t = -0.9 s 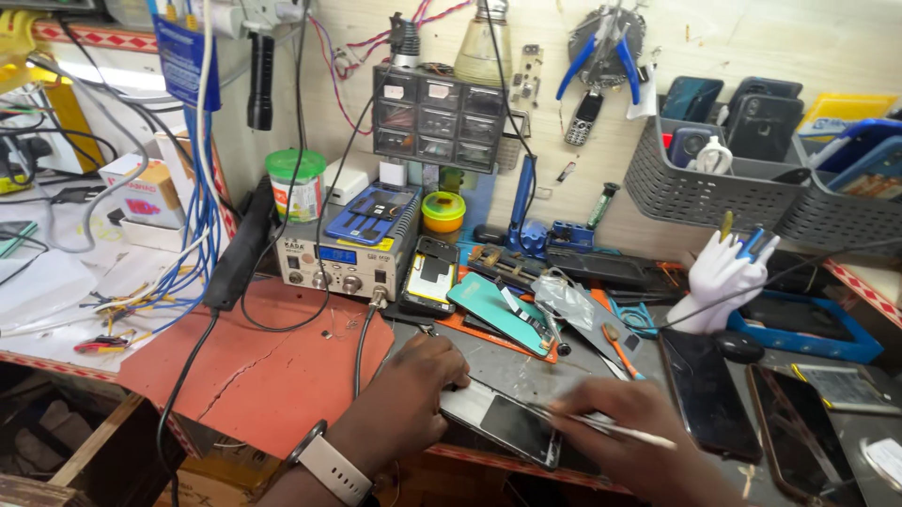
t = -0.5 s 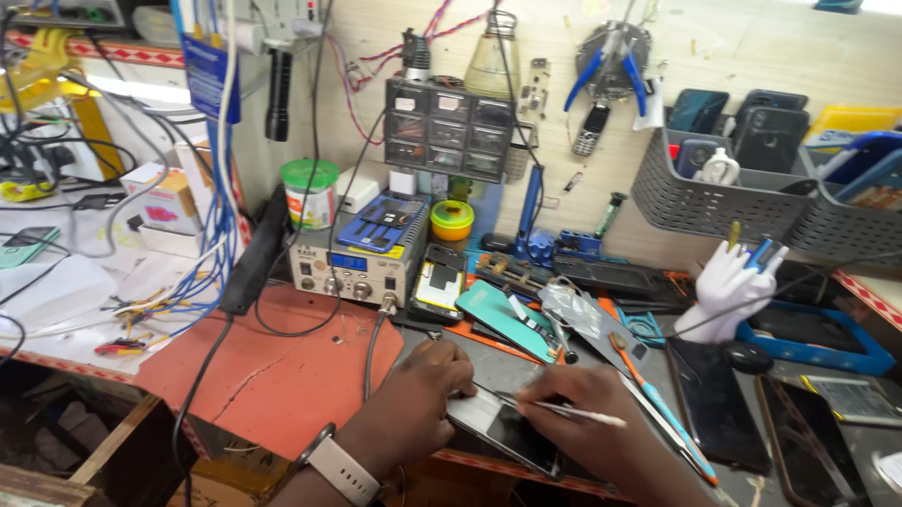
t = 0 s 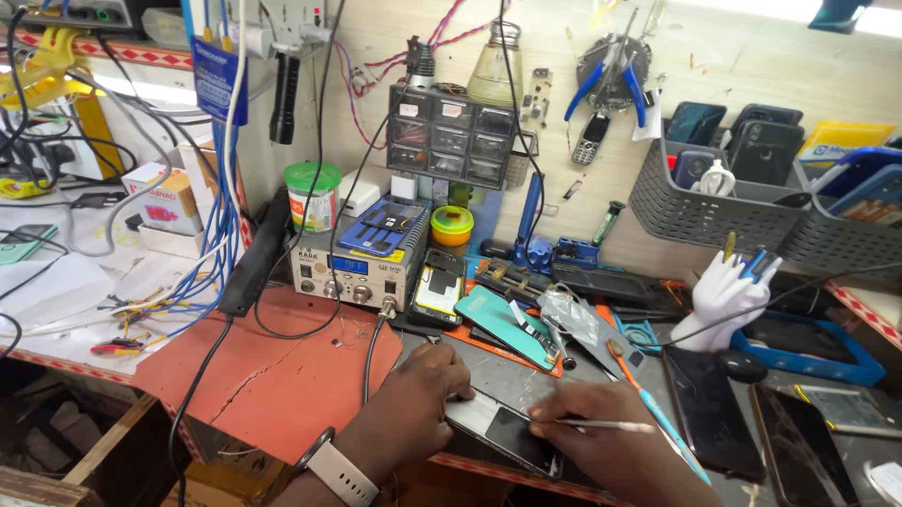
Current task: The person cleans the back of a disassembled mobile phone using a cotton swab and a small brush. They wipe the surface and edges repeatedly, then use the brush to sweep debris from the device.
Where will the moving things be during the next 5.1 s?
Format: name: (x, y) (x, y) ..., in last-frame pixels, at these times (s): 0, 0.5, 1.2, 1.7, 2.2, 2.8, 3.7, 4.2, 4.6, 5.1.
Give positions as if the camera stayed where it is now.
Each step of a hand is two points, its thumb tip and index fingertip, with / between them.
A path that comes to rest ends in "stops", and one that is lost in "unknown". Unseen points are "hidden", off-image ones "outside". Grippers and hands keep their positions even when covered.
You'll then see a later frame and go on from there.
thin metal tool with white end: (589, 424) (666, 430) (624, 440) (651, 458) (635, 454) (643, 455) (599, 434) (582, 427) (585, 432) (615, 447)
right hand: (538, 428)/(541, 413) (603, 432)/(596, 421) (577, 444)/(582, 434) (578, 443)/(589, 439) (574, 444)/(581, 431) (579, 452)/(586, 443) (556, 437)/(559, 424) (540, 431)/(546, 419) (547, 435)/(553, 421) (551, 440)/(557, 429)

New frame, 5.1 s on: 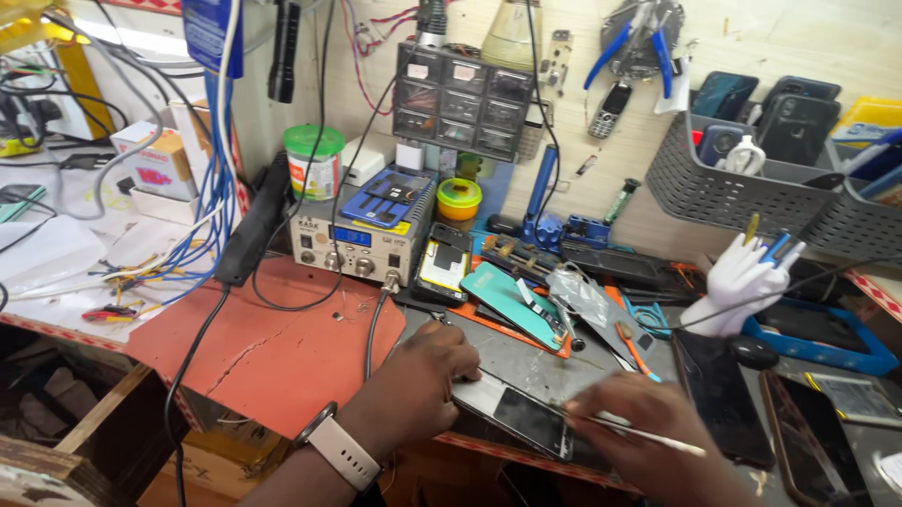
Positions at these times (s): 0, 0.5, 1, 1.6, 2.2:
thin metal tool with white end: (630, 428) (629, 425) (590, 409) stops
left hand: (447, 392)/(467, 378) (448, 400)/(465, 383) (449, 399)/(467, 382) (449, 400)/(470, 384) (454, 384)/(469, 361)
right hand: (563, 420)/(570, 409) (563, 421)/(571, 411) (551, 411)/(559, 399) (542, 409)/(548, 393) (542, 404)/(544, 387)

